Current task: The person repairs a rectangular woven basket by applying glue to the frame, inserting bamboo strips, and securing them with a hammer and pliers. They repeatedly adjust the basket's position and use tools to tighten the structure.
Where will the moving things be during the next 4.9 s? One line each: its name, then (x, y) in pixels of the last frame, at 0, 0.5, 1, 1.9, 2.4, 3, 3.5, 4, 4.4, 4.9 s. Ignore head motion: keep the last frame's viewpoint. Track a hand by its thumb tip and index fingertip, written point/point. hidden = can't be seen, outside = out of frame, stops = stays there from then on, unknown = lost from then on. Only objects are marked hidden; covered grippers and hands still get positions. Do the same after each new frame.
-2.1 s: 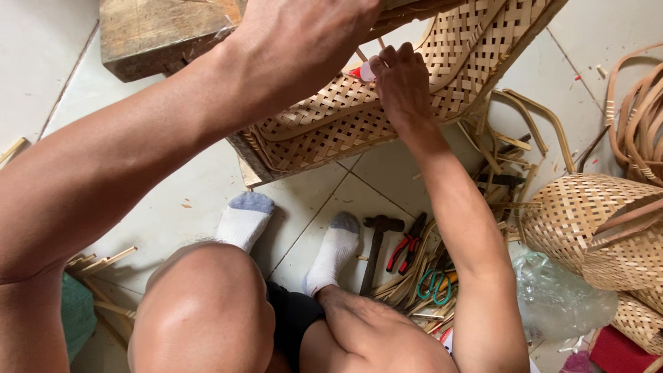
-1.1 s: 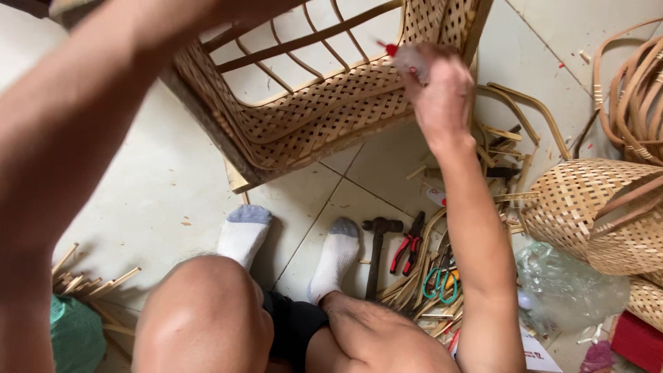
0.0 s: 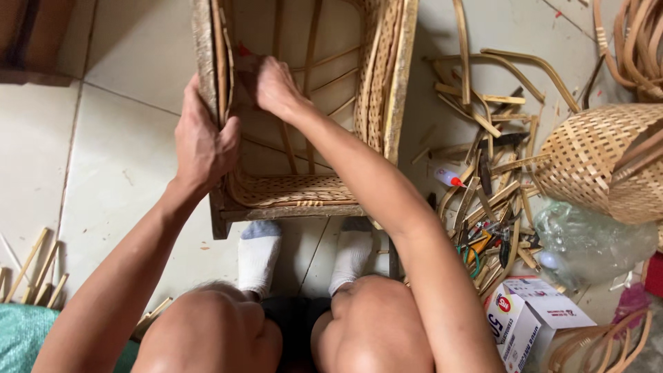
rectangular woven basket in wooden frame: (306, 88) (298, 83) (315, 87) (308, 110) (310, 117) (319, 94) (307, 96) stops
small glue bottle with red cap: (247, 62) (243, 59) (472, 112) (438, 111) stops
knife with long wooden handle: (499, 141) (499, 141) (499, 141) (499, 141) (499, 141) (491, 154) (519, 160) (491, 200) (449, 261) (424, 268)
left hand: (227, 119)/(201, 70) (230, 118)/(205, 74) (247, 113)/(225, 64) (344, 218)/(351, 185) (340, 214)/(352, 192) (334, 216)/(352, 186) (354, 220)/(360, 191) (339, 222)/(342, 190) (338, 216)/(342, 183) (337, 211)/(348, 186)
right hand: (265, 83)/(264, 85) (250, 72)/(245, 72) (461, 113)/(476, 108) (461, 256)/(463, 252) (477, 240)/(477, 240) (481, 154)/(472, 164) (520, 156)/(526, 152) (459, 265)/(467, 246) (413, 240)/(400, 208) (392, 239)/(385, 209)

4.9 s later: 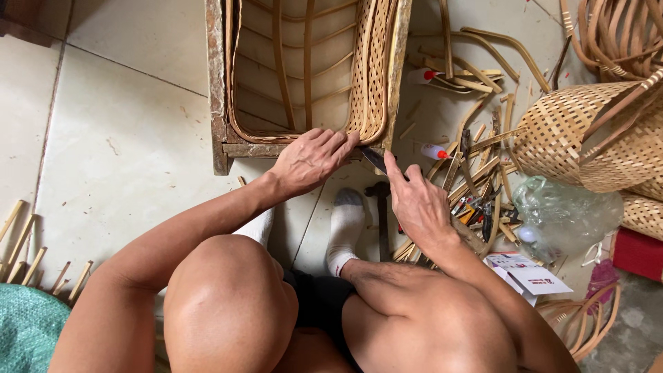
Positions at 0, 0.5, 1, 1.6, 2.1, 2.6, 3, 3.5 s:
knife with long wooden handle: (427, 202) (457, 164) (414, 140) (378, 178) (271, 193) (241, 214) (248, 203) (252, 93)
left hand: (342, 158)/(354, 130) (362, 164)/(369, 126) (355, 160)/(372, 130) (183, 122)/(176, 99) (234, 133)/(206, 97) (247, 134)/(209, 93) (248, 134)/(210, 95) (244, 143)/(195, 100)
right hand: (396, 182)/(389, 151) (430, 147)/(440, 114) (389, 125)/(399, 136) (368, 167)/(366, 125) (270, 179)/(269, 159) (257, 182)/(261, 155) (278, 194)/(270, 163) (283, 104)/(255, 89)

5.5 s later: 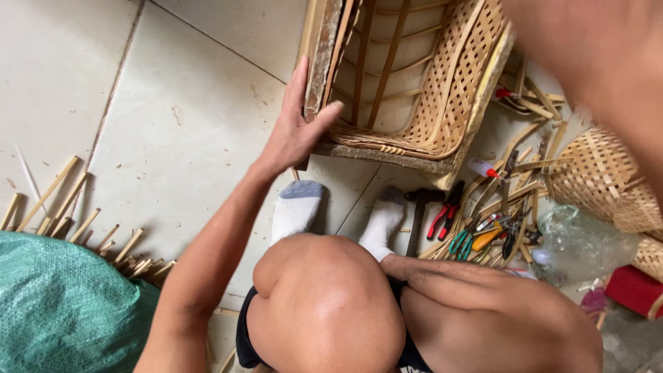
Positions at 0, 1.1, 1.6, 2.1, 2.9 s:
knife with long wooden handle: hidden (387, 210) (473, 88) (398, 17) (367, 0)
left hand: (329, 99)/(299, 54) (335, 119)/(304, 62) (333, 127)/(293, 76) (332, 139)/(305, 102) (330, 140)/(311, 104)

